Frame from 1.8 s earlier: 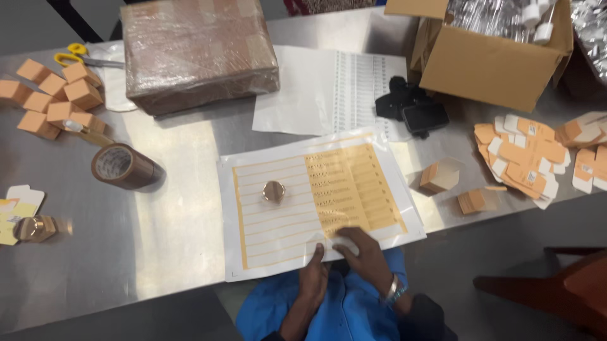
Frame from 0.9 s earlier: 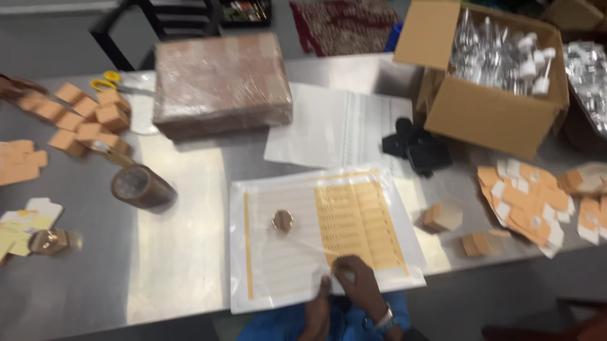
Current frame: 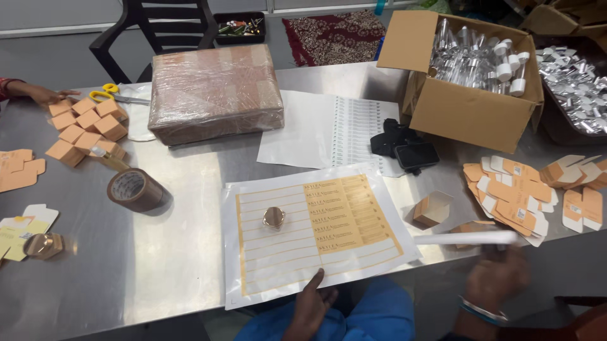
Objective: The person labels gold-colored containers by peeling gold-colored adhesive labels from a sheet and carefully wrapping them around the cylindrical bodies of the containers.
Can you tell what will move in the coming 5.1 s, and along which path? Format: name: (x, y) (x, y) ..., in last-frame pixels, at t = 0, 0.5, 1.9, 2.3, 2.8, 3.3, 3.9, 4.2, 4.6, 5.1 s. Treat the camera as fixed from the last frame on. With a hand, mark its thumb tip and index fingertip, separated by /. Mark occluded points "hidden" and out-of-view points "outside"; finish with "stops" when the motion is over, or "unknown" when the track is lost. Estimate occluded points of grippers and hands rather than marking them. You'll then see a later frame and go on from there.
small gold-colored jar: (274, 218) (274, 218) (274, 218) (274, 218) (274, 218) (274, 218) (288, 245) (296, 247) (323, 271) (333, 278)
gold adhesive label strip: (465, 239) (400, 278) (341, 287) (355, 308) (345, 270) (382, 274) (395, 272) (389, 270) (399, 282) (388, 285)
left hand: (320, 274)/(324, 273) (352, 301)/(354, 280) (327, 295)/(326, 289) (331, 297)/(308, 265) (303, 274)/(297, 260) (322, 270)/(316, 249) (295, 251)/(289, 233) (308, 258)/(289, 230) (332, 289)/(319, 257) (338, 305)/(330, 268)
right hand: (514, 244)/(512, 240) (358, 294)/(358, 288) (346, 297)/(330, 286) (344, 281)/(344, 281) (384, 271)/(391, 256) (345, 265)/(341, 265) (369, 262)/(365, 258) (364, 262)/(361, 258) (366, 275)/(363, 274) (358, 283)/(356, 280)

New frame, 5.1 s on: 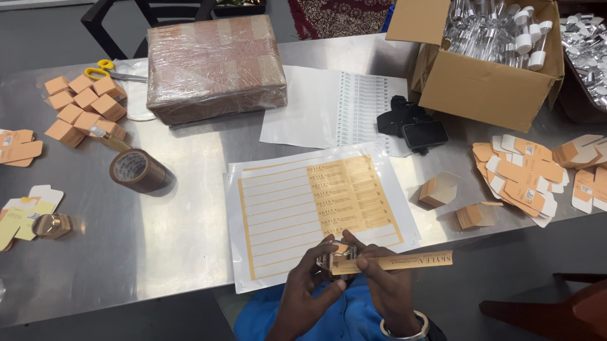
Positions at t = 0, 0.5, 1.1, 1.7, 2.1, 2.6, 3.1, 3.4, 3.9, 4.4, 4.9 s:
small gold-colored jar: (338, 257) (328, 258) stops
gold adhesive label strip: (393, 262) (392, 260) (389, 257) (389, 259) (388, 261) (388, 263) (389, 266) (390, 270) (392, 271) (396, 300) (393, 284)
left hand: (342, 284)/(334, 247) (328, 280)/(326, 250) (326, 278)/(325, 248) (329, 280)/(324, 249) (328, 278)/(324, 249) (327, 278)/(323, 251) (324, 274)/(324, 255) (323, 267)/(324, 255) (326, 275)/(323, 255) stops
right hand: (362, 262)/(360, 258) (362, 264)/(361, 258) (357, 260)/(355, 256) (357, 262)/(355, 259) (357, 264)/(355, 259) (355, 265)/(354, 262) (354, 264)/(353, 264) (352, 265)/(353, 266) (353, 264)/(352, 264) (345, 282)/(349, 276) (345, 266)/(349, 265)

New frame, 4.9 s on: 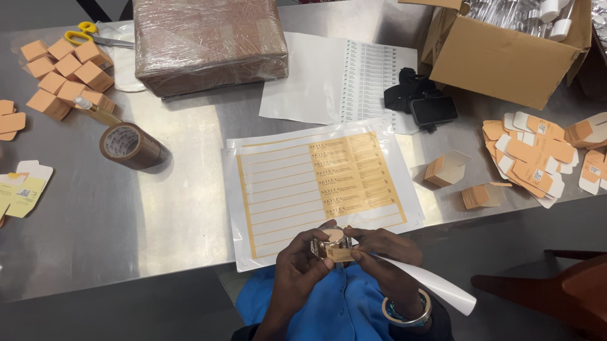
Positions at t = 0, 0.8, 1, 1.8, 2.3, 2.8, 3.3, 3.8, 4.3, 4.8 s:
small gold-colored jar: (331, 244) (330, 237) (329, 236) (322, 234) (325, 240) (323, 243) (327, 242) (331, 233) (328, 235) (326, 247)
gold adhesive label strip: (399, 269) (394, 261) (394, 256) (373, 239) (367, 234) (366, 236) (369, 237) (367, 254) (361, 246) (356, 247)
left hand: (331, 262)/(327, 237) (332, 247)/(326, 234) (331, 246)/(325, 234) (320, 245)/(325, 231) (318, 248)/(325, 238) (323, 257)/(321, 238) (329, 251)/(326, 236) (324, 241)/(327, 229) (323, 245)/(326, 229) (319, 259)/(324, 247)
right hand: (350, 251)/(354, 250) (366, 245)/(369, 238) (367, 245)/(373, 237) (368, 237)/(371, 234) (369, 227)/(372, 225) (370, 232)/(370, 229) (372, 233)/(372, 228) (362, 252)/(371, 230) (365, 244)/(370, 236) (366, 238)/(367, 236)

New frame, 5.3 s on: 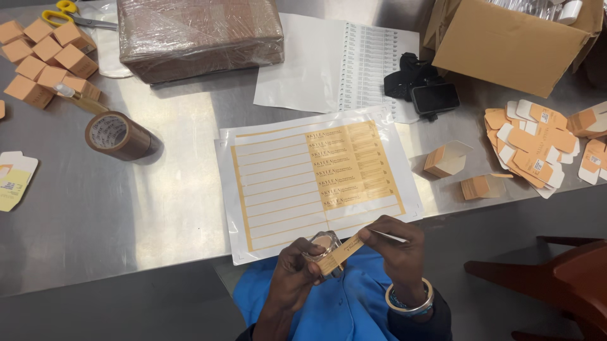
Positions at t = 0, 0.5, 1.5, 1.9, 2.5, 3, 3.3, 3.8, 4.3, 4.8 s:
small gold-colored jar: (325, 251) (326, 258) (337, 236) (327, 232) (305, 223) (297, 224) (297, 225) (302, 230) (308, 237) (311, 243)
gold adhesive label strip: (349, 247) (345, 253) (360, 247) (351, 239) (329, 234) (320, 238) (321, 235) (326, 233) (327, 236) (324, 242)
left hand: (314, 265)/(321, 253) (313, 274)/(321, 261) (334, 250)/(337, 234) (323, 240)/(327, 232) (310, 234)/(309, 223) (296, 231)/(297, 222) (296, 233)/(297, 225) (300, 239)/(302, 232) (302, 243)/(306, 238) (301, 249)/(306, 244)
right hand: (363, 234)/(362, 230) (358, 237)/(356, 234) (357, 249)/(362, 237) (368, 230)/(370, 224) (359, 238)/(364, 234) (342, 237)/(347, 235) (346, 227)/(351, 226) (353, 219)/(355, 218) (351, 216)/(351, 214) (344, 218)/(344, 216)

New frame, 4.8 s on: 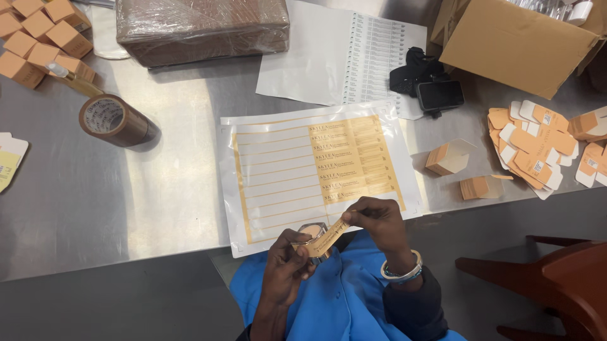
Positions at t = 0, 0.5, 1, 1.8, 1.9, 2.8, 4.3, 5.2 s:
small gold-colored jar: (313, 241) (317, 247) (318, 249) (328, 233) (327, 229) (316, 238) (316, 244) (319, 253)
gold adhesive label strip: (326, 240) (324, 246) (324, 250) (332, 244) (328, 239) (322, 248) (320, 253) (325, 261)
left hand: (303, 246)/(308, 242) (301, 251)/(307, 246) (296, 254)/(306, 250) (320, 243)/(322, 222) (321, 240)/(324, 223) (312, 246)/(312, 238) (310, 251)/(310, 244) (316, 262)/(313, 253)
right hand: (347, 216)/(347, 214) (342, 221)/(342, 221) (338, 226)/(338, 227) (351, 244)/(353, 238) (352, 245)/(352, 234) (340, 239)/(342, 238) (341, 242)/(341, 240) (341, 247)/(343, 245)

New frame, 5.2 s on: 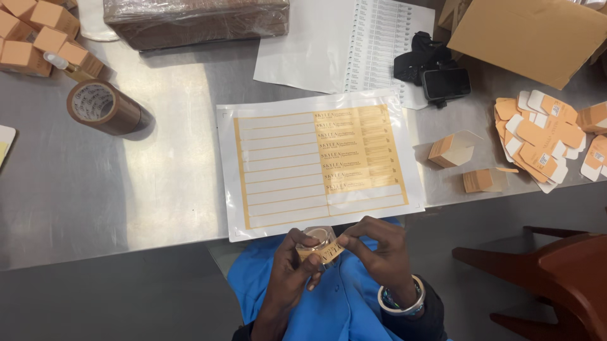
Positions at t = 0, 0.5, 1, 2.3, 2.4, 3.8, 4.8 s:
small gold-colored jar: (319, 243) (322, 245) (321, 245) (326, 256) (326, 255) (319, 221) (317, 210)
gold adhesive label strip: (325, 252) (326, 256) (326, 256) (325, 263) (325, 260) (314, 219) (315, 210)
left hand: (316, 253)/(313, 244) (300, 249)/(314, 245) (312, 258)/(314, 246) (308, 254)/(326, 234) (310, 251)/(326, 232) (320, 219)/(321, 202) (332, 218)/(321, 189)
right hand: (342, 238)/(343, 237) (342, 243)/(343, 240) (339, 243)/(341, 240) (326, 290)/(326, 246) (326, 290)/(327, 244) (321, 240)/(324, 210) (320, 229)/(326, 200)

